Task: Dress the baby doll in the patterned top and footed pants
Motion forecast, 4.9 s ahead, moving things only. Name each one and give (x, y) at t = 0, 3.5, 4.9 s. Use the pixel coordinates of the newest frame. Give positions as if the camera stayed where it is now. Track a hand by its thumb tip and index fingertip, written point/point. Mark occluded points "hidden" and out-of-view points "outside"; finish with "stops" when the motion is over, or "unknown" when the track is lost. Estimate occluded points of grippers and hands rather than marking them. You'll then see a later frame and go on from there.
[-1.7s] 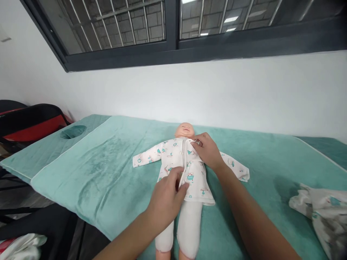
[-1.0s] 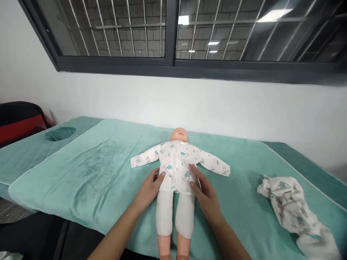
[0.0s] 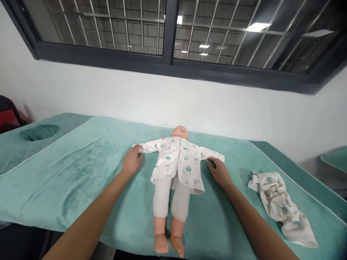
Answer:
patterned footed pants: (279, 204) outside (182, 231)
left hand: (142, 155)/(143, 149) outside (179, 207)/(178, 209)

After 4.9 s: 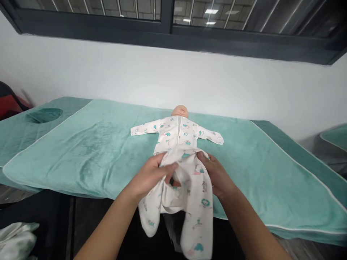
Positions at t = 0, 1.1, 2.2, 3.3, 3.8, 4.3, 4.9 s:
patterned footed pants: (182, 189) (179, 201) (180, 169) (172, 174) (178, 171) (179, 186) (176, 193)
left hand: (179, 165)/(178, 168) (182, 192)/(182, 191) (183, 141)/(181, 141) (182, 153)/(181, 147) (176, 151)/(177, 153) (168, 178)/(166, 171) (159, 186)/(159, 181)
right hand: (197, 154)/(189, 160) (185, 191)/(183, 188) (195, 148)/(195, 150) (185, 136)/(179, 140) (180, 145)/(175, 143) (171, 168)/(171, 166) (167, 178)/(172, 173)

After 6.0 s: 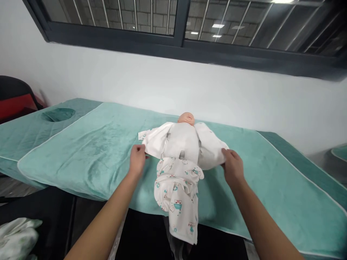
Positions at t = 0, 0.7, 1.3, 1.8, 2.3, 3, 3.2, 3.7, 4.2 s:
baby doll: (182, 152) (182, 152) (185, 137) (184, 137) (183, 138) (186, 136) (187, 136) (186, 138) (184, 140)
patterned footed pants: (179, 191) (180, 188) (186, 176) (185, 177) (184, 179) (184, 176) (183, 175) (179, 178) (178, 176)
left hand: (147, 145)/(148, 148) (168, 145)/(165, 148) (172, 147)/(166, 154) (117, 177)/(119, 181) (88, 210)/(85, 211) (171, 154)/(174, 149) (174, 153)/(175, 147) (173, 145)/(170, 143) (171, 142)/(169, 143)
right hand: (220, 151)/(221, 153) (197, 151)/(200, 156) (197, 140)/(198, 145) unknown

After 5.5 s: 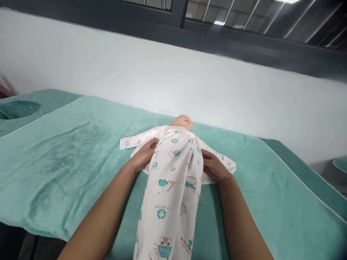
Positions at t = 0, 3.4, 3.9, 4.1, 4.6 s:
patterned footed pants: (172, 195) (185, 192) (180, 192) (178, 189) (182, 183)
right hand: (196, 160)/(192, 154) (192, 154)/(189, 154) (200, 142)/(198, 140) (190, 135)/(190, 137) (190, 134)/(191, 134)

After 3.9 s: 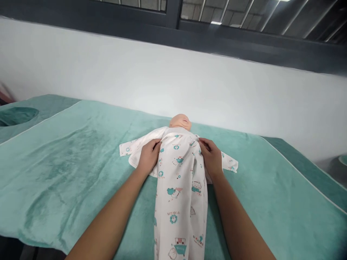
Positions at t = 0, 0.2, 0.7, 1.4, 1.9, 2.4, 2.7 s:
patterned baby top: (149, 141) (149, 141) (149, 141) (149, 141) (178, 154) (177, 162) (177, 163)
patterned footed pants: (181, 195) (179, 193) (184, 185) (179, 208) stops
left hand: (161, 142)/(164, 142) (160, 139)/(161, 142) (157, 143)/(159, 143) outside (148, 176)/(155, 172) (140, 194)/(148, 191) (129, 171)/(128, 168)
right hand: (200, 143)/(198, 141) (190, 136)/(190, 138) (190, 134)/(190, 135) (207, 152)/(205, 148) (203, 189)/(194, 184) (217, 207)/(211, 208) (225, 184)/(225, 184)

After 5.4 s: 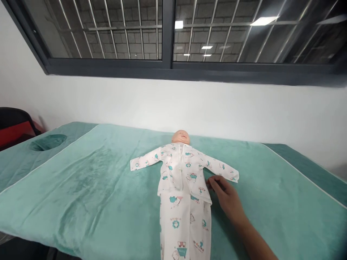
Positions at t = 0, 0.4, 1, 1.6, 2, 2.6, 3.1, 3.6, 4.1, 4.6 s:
right hand: (211, 179)/(209, 184) (180, 144)/(187, 149) (184, 139)/(184, 142) (184, 143)/(183, 142) (181, 148)/(180, 145) (181, 147)/(183, 143) (181, 147)/(184, 146) (182, 146)/(184, 143) (185, 159)/(188, 164) (183, 158)/(186, 163)

